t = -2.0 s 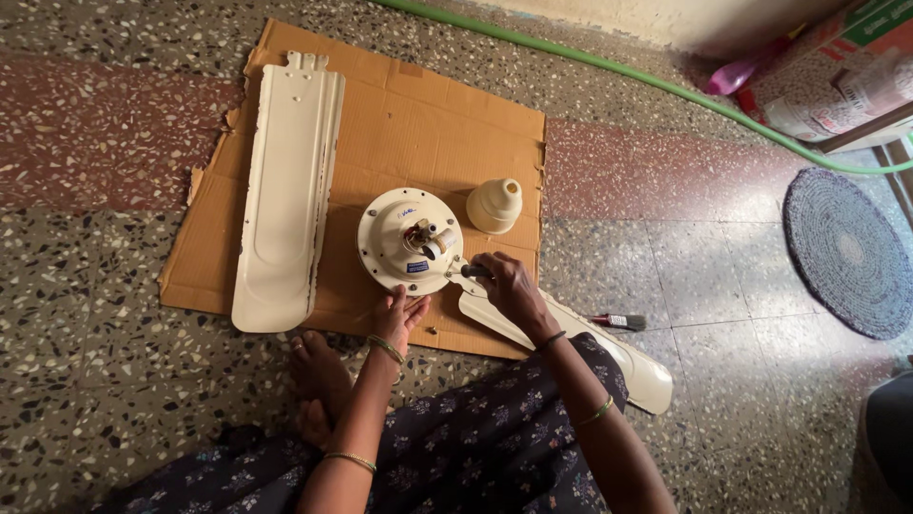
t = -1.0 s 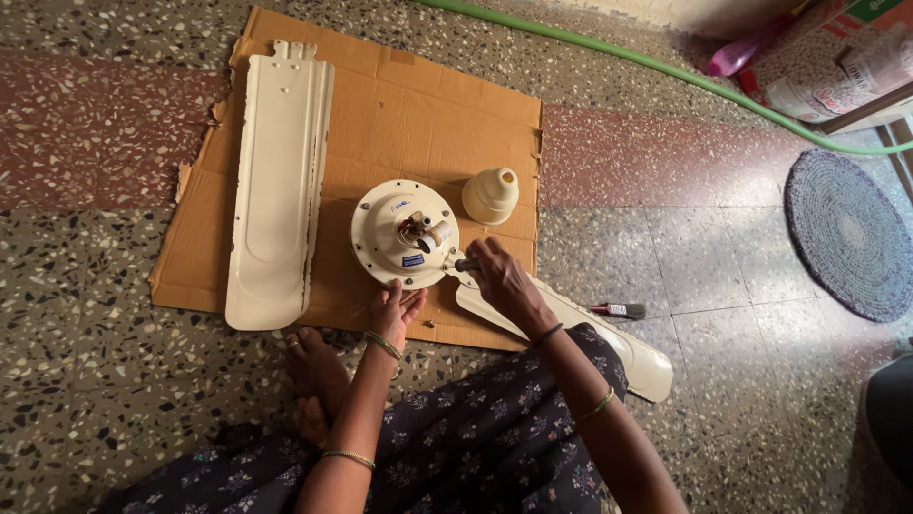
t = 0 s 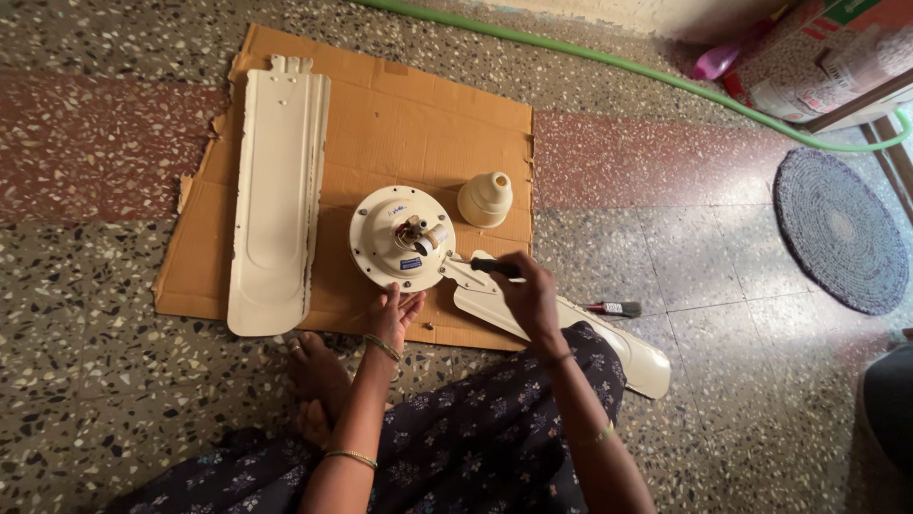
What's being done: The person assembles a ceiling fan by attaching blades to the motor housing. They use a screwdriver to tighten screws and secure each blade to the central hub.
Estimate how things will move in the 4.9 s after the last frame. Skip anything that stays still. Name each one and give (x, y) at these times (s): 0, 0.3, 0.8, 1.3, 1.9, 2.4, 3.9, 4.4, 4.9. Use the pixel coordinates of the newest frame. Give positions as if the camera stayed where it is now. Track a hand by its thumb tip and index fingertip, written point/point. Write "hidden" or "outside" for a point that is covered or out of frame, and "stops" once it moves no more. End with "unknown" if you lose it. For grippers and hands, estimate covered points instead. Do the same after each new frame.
black-handled screwdriver: (484, 264) (492, 313) (475, 333) (481, 339) (481, 343) (471, 340) (471, 337) (488, 349) (488, 349)
cream fan blade: (277, 198) (277, 198) (277, 198) (277, 198) (277, 198) (277, 198) (264, 167) (443, 130) (537, 351)
left hand: (394, 284)/(404, 286) (397, 287)/(407, 292) (418, 287)/(422, 306) (463, 423)/(475, 410) (314, 371)/(365, 355) (287, 299)/(206, 272) (218, 242)/(211, 230) (261, 261)/(265, 229) (363, 319)/(382, 311)
right hand: (495, 273)/(502, 263) (510, 314)/(515, 309) (491, 338)/(499, 333) (488, 356)/(500, 343) (487, 358)/(497, 342) (474, 356)/(488, 344) (472, 350)/(487, 337) (540, 269)/(524, 267) (709, 322)/(704, 290)

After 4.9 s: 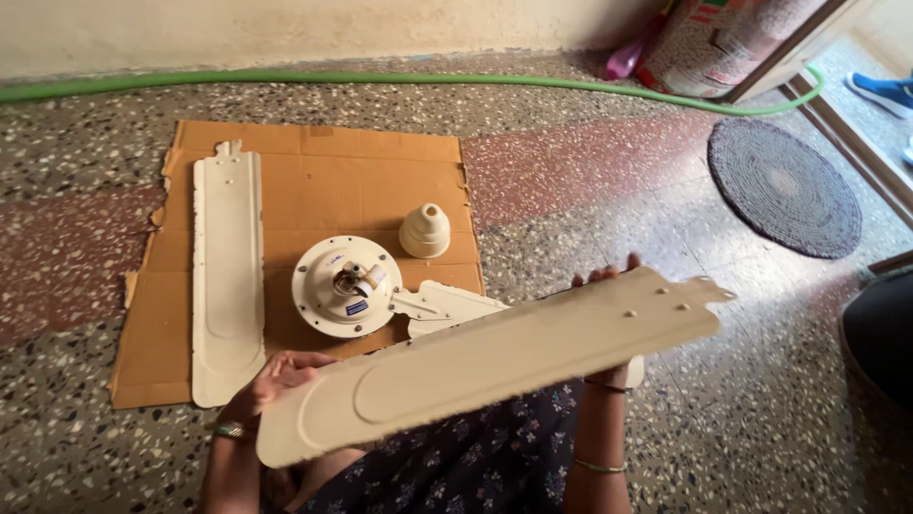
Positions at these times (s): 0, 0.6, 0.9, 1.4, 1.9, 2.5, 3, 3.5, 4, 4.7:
cream fan blade: (492, 360) (275, 320) (211, 347) (64, 443) (54, 463) (47, 476) (40, 475) (39, 479) (40, 481) (51, 477)
left hand: (318, 371)/(341, 359) (103, 346)/(142, 289) (121, 385)/(143, 338) (140, 405)/(155, 376) (190, 391)/(195, 377) (200, 394)/(200, 382) (204, 394)/(202, 385) (207, 393)/(199, 384) (209, 392)/(200, 386) (212, 395)/(195, 391)
right hand: (642, 291)/(630, 263) (491, 284)/(486, 283) (402, 275)/(399, 280) (278, 350)/(269, 344) (274, 353)/(259, 365) (276, 363)/(260, 372) (277, 364)/(260, 373) (277, 365)/(260, 375) (277, 363)/(260, 376) (326, 387)/(318, 400)

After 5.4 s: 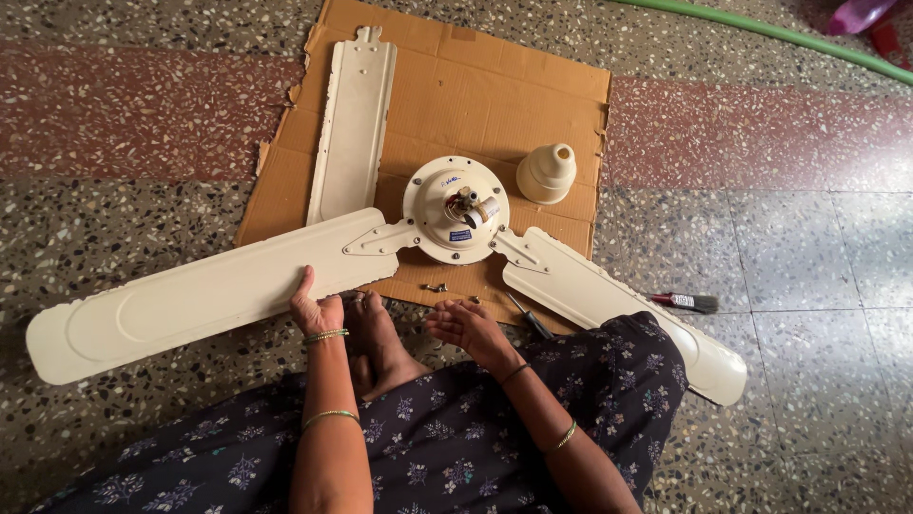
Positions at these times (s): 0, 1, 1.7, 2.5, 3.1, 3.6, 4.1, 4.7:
cream fan blade: (221, 293) (245, 288) (237, 294) (239, 289) (238, 288) (235, 298) (254, 323) (253, 324)
left hand: (309, 268)/(303, 259) (328, 282)/(338, 296) (408, 258)/(383, 212) (413, 255)/(391, 206) (401, 260)/(388, 226) (401, 273)/(383, 241) (407, 257)/(391, 227) (410, 262)/(390, 233)
right hand: (453, 303)/(441, 309) (453, 288)/(440, 292) (508, 291)/(532, 240) (499, 260)/(509, 226) (504, 256)/(511, 221) stops

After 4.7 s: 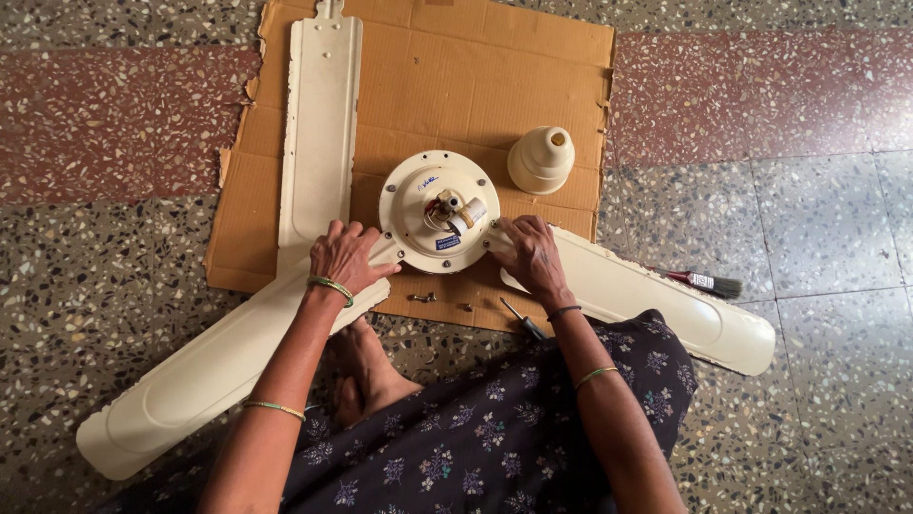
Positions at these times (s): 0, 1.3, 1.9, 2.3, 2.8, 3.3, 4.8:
right hand: (496, 254)/(503, 220) (495, 254)/(501, 221) (495, 255)/(501, 221) (495, 256)/(503, 222) (495, 257)/(503, 221) (496, 256)/(504, 220) (466, 300)/(470, 295)

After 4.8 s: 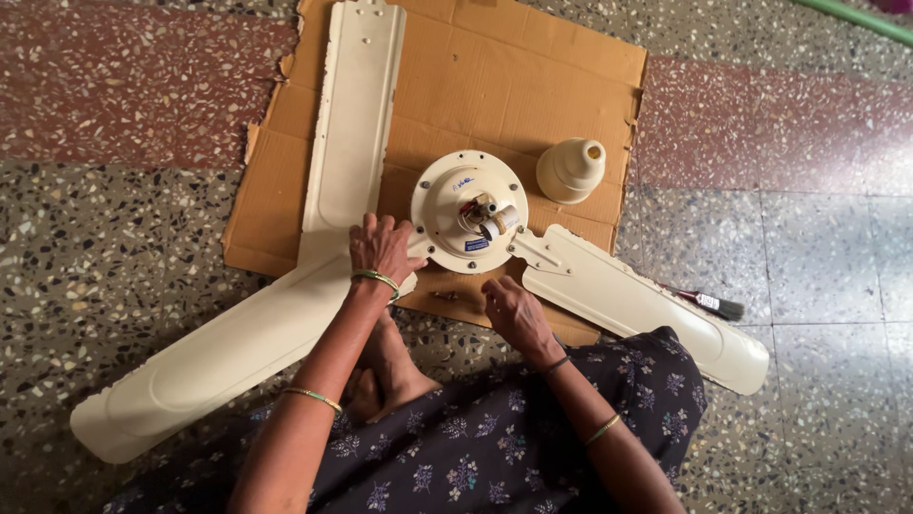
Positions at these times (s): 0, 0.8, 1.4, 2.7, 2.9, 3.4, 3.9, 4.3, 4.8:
small metal screw: (486, 294) (432, 248) (431, 248) (440, 238) (432, 244) stops
left hand: (421, 264)/(403, 235) (421, 250)/(408, 233) (405, 241)/(406, 233) stops
right hand: (484, 298)/(488, 294) (436, 250)/(438, 246) (433, 253)/(435, 249) (447, 247)/(445, 241) (439, 246)/(436, 241) (437, 252)/(435, 245) (436, 251)/(433, 244) (431, 246)/(435, 243) (433, 255)/(434, 251)

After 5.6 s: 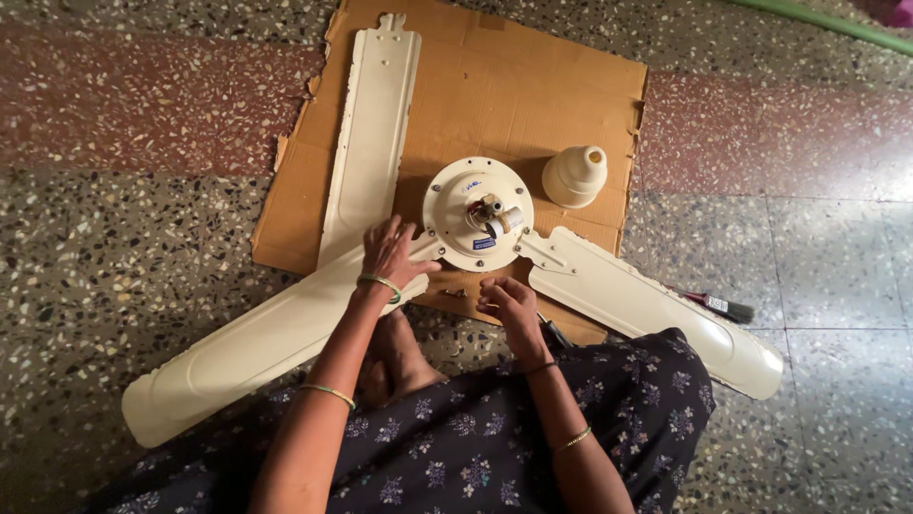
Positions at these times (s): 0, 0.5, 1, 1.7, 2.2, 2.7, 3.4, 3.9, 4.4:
cream fan blade: (271, 340) (269, 332) (268, 338) (253, 347) (249, 348) (246, 352) (246, 353) (243, 355) (239, 357)
small metal screw: (484, 287) (477, 284) (475, 282) (474, 273) (466, 258) (450, 244) (437, 246) stops
left hand: (438, 266)/(413, 225) (431, 262)/(413, 233) (434, 261)/(415, 234) (433, 260)/(414, 237) (432, 260)/(412, 239) (429, 259)/(412, 240) (412, 244)/(412, 239) stops
right hand: (488, 286)/(483, 285) (481, 287)/(478, 283) (475, 286)/(476, 282) (475, 276)/(475, 272) (466, 266)/(469, 257) (455, 247)/(454, 238) (443, 246)/(440, 242) stops

